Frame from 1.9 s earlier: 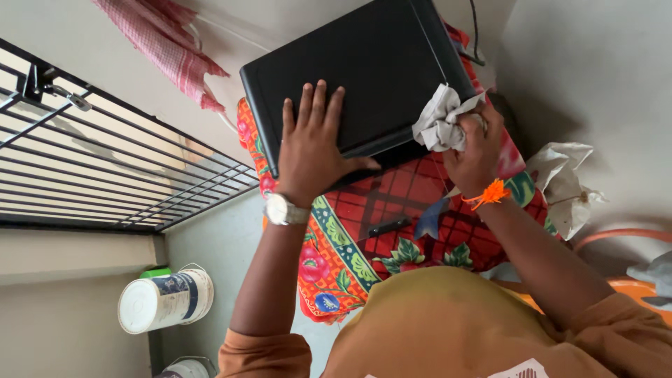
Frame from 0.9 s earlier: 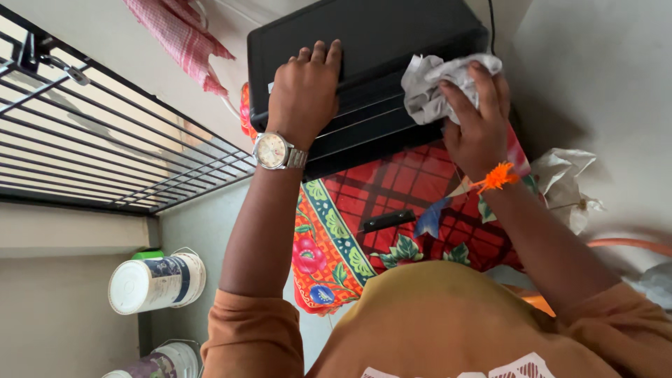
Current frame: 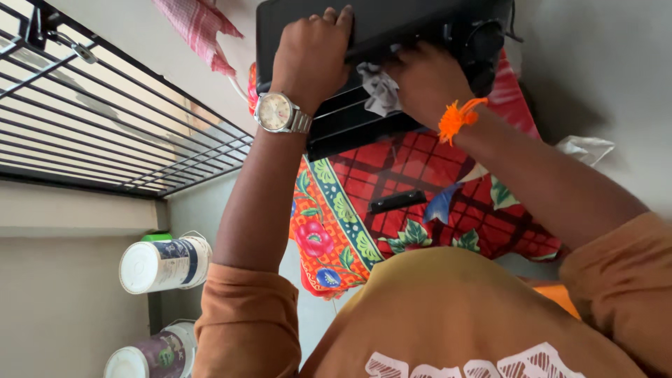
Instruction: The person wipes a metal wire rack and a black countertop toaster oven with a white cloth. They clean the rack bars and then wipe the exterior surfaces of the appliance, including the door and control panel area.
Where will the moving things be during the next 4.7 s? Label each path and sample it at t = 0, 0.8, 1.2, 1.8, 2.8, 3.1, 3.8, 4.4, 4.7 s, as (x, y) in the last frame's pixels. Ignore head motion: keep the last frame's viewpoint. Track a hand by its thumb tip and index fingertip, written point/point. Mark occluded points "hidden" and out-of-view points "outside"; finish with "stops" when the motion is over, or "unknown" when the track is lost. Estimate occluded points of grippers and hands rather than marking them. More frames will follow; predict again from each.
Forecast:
white cloth: (382, 86) (388, 100) (378, 87) (361, 79) (361, 87) (361, 90) (375, 94) (377, 91) (380, 85)
right hand: (403, 88)/(385, 69) (404, 95)/(390, 83) (397, 91)/(389, 60) (375, 62)/(381, 55) (327, 102)/(338, 84) (361, 108)/(361, 72) (373, 110)/(360, 97) (373, 111)/(359, 99) (366, 103)/(355, 93)

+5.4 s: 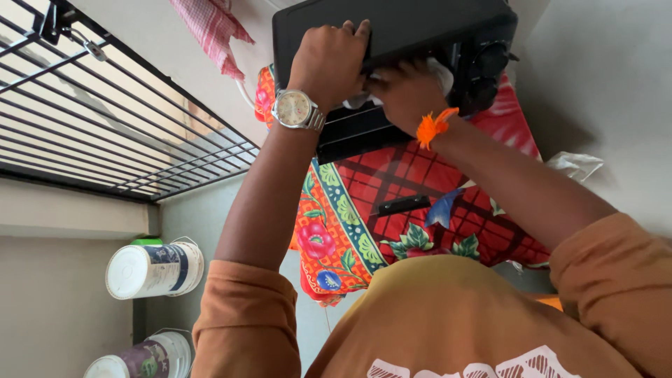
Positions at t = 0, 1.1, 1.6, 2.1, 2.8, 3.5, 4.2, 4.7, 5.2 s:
white cloth: (404, 82) hidden hidden hidden hidden hidden (356, 104) (390, 79) (390, 88)
black toaster oven: (391, 65) (396, 65) (398, 60) (403, 66) (405, 68) (404, 66) stops
right hand: (380, 92)/(366, 85) (370, 72)/(372, 57) (358, 86)/(359, 53) (354, 63)/(361, 36) (371, 65)/(377, 45) (357, 98)/(358, 58) (373, 108)/(362, 87) (385, 98)/(370, 84) (383, 109)/(369, 93)

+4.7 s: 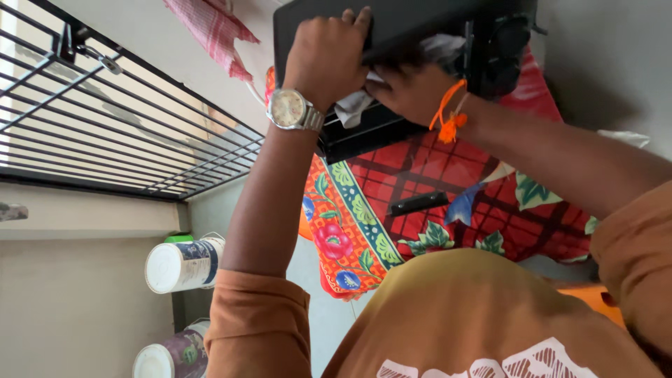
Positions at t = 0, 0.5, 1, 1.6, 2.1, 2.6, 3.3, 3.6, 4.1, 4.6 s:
white cloth: (391, 76) (391, 86) (392, 77) (393, 75) (392, 77) (386, 77) (376, 105) (384, 97) (380, 123) (450, 87)
black toaster oven: (401, 57) (403, 61) (395, 57) (398, 57) (397, 60) (400, 60) (402, 60) (400, 63) (398, 70) (390, 71)
left hand: (360, 68)/(360, 4) (362, 71)/(360, 9) (357, 66)/(358, 5) (353, 64)/(358, 5) (356, 64)/(358, 4) (357, 63)/(360, 5) (355, 65)/(358, 11) (359, 64)/(359, 18) (360, 71)/(365, 20) (358, 86)/(363, 25)
right hand: (387, 95)/(370, 82) (384, 107)/(369, 93) (381, 102)/(367, 85) (380, 103)/(367, 87) (382, 103)/(368, 89) (374, 91)/(366, 79) (387, 129)/(372, 118) (396, 116)/(377, 107) (361, 145)/(359, 137) (491, 87)/(472, 70)

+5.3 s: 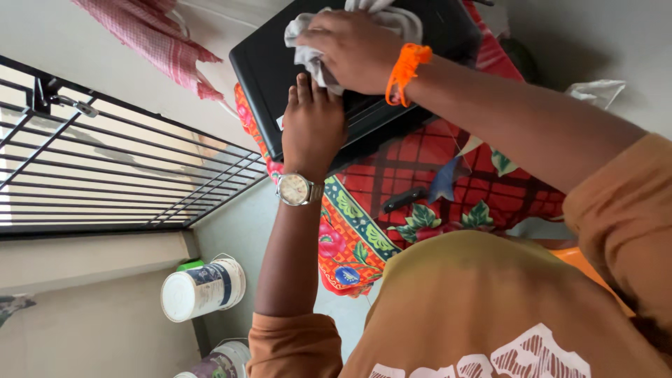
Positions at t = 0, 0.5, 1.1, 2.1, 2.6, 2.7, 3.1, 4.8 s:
white cloth: (334, 40) (330, 14) (341, 55) (319, 89) (291, 95) (300, 102) hidden hidden
left hand: (334, 103)/(324, 77) (338, 109)/(329, 66) (327, 112)/(304, 77) (284, 91)/(277, 81) (278, 101)/(274, 89) (250, 101)/(253, 85) (256, 107)/(255, 82) (261, 106)/(268, 88)
right hand: (323, 59)/(302, 40) (332, 18)/(329, 10) (352, 62)/(346, 30) (340, 99)/(327, 54) (269, 93)/(275, 69) (301, 125)/(292, 89) unknown

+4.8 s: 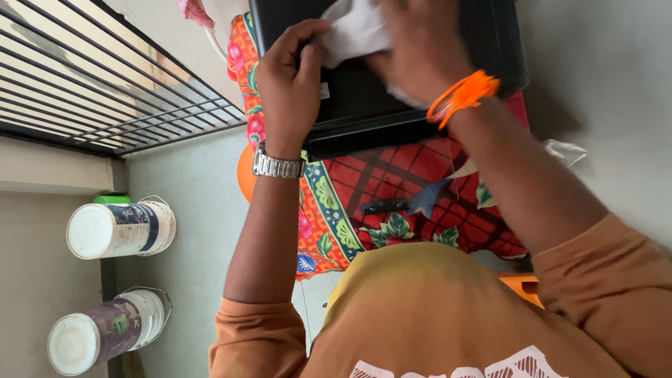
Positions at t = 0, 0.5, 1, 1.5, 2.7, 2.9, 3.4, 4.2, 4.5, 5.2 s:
white cloth: hidden (399, 32) (346, 35) outside (321, 2) (308, 16) (424, 17) outside (316, 9) (357, 43)
left hand: (308, 44)/(322, 26) (307, 43)/(321, 29) (303, 43)/(312, 24) (309, 43)/(314, 26) (316, 29)/(312, 16) (303, 23)/(302, 10) (305, 25)/(308, 18) (314, 25)/(314, 14) stops

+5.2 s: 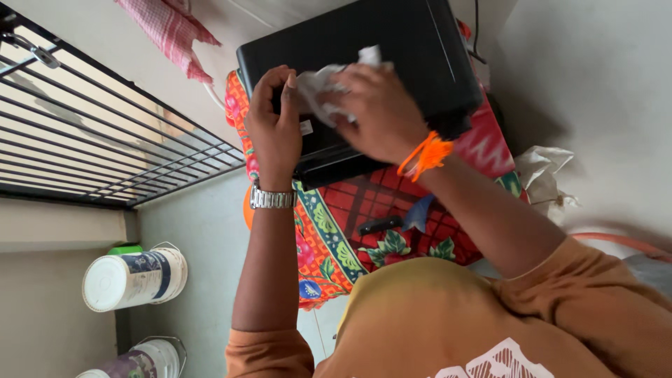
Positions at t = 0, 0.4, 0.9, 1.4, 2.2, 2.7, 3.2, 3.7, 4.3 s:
white cloth: (332, 90) (375, 15) (308, 53) (335, 109) (299, 55) (339, 97) (350, 35) (324, 108) (412, 28)
left hand: (289, 81)/(288, 73) (293, 83)/(289, 73) (302, 75)/(304, 63) (304, 80)/(299, 72) (300, 82)/(295, 72) (299, 82)/(297, 75) (299, 84)/(294, 73) (284, 85)/(275, 68) (298, 98)/(271, 71)
right hand: (336, 117)/(327, 98) (383, 40)/(380, 17) (304, 96)/(297, 68) (327, 149)/(315, 126) (302, 81)/(292, 57) (345, 121)/(329, 104) (359, 41)/(363, 25) (327, 139)/(313, 116) (422, 34)/(419, 12)

